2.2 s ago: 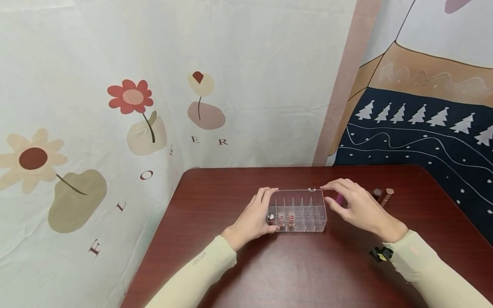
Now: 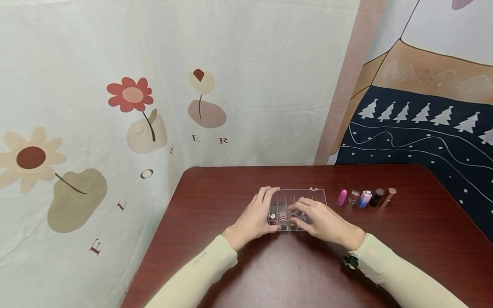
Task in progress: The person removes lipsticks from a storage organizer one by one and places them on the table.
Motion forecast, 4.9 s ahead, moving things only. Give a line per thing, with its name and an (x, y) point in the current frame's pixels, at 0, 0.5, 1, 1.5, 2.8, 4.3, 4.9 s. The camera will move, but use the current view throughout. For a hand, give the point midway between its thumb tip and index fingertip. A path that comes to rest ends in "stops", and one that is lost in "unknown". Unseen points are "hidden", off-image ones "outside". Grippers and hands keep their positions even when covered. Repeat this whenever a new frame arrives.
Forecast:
clear rose-gold lipstick: (293, 220) (293, 220) (293, 219) (294, 216) (312, 205) (339, 198) (347, 201)
right hand: (283, 217) (284, 217) (286, 215) (288, 212) (305, 201) (335, 192) (341, 196)

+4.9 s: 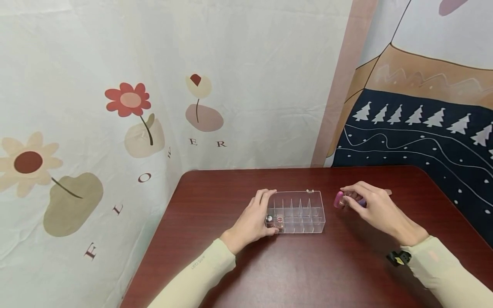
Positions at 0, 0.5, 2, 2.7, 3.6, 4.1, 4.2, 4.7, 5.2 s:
right hand: (337, 198) (338, 203) (335, 209) (331, 205) (301, 209) (283, 214) (279, 216) (270, 220) (270, 219)

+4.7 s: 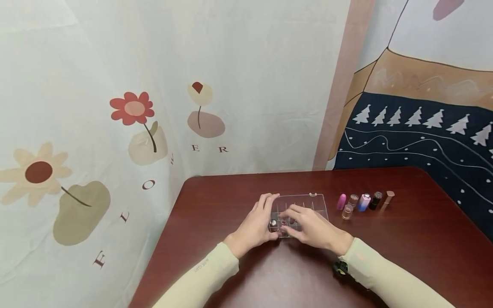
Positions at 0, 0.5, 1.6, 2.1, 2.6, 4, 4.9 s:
clear rose-gold lipstick: (284, 226) (284, 226) (284, 226) (284, 224) (286, 221) (321, 203) (351, 196)
right hand: (274, 224) (274, 224) (273, 224) (274, 222) (276, 219) (313, 200) (345, 190)

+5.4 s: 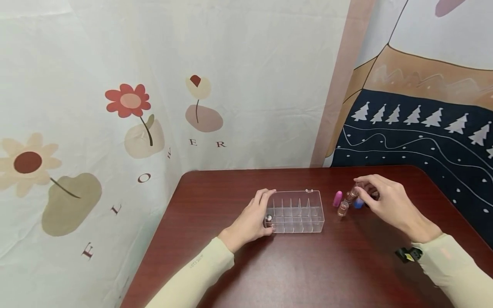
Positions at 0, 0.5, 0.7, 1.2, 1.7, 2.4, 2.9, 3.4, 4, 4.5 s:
clear rose-gold lipstick: (354, 193) (357, 198) (357, 202) (354, 207) stops
right hand: (350, 188) (352, 193) (352, 195) (348, 201) (346, 204) (346, 202) (345, 194) (317, 197) (291, 204) (272, 211)

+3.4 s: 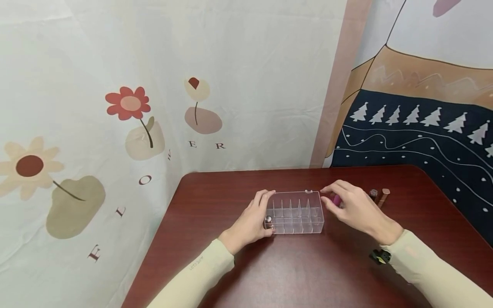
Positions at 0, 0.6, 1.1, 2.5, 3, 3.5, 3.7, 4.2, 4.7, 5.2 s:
dark lipstick with silver cap: (268, 222) (268, 222) (268, 222) (268, 221) (267, 222) (268, 220) (267, 221) (269, 218) (273, 216) (280, 212)
right hand: (317, 198) (291, 205) (271, 212) (261, 221) (261, 222) (260, 220) (260, 220) (262, 217) (266, 214) (273, 211)

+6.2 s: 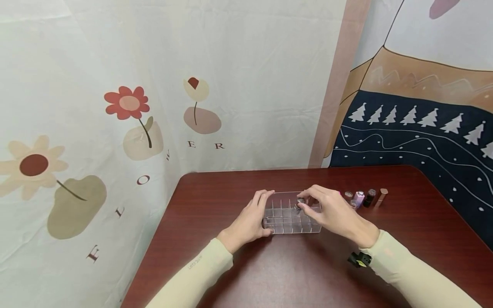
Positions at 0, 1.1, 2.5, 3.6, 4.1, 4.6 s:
dark lipstick with silver cap: (300, 204) (334, 195) (366, 200) (362, 207) stops
right hand: (293, 204) (330, 191) (361, 197) (355, 203) (360, 200) (349, 197)

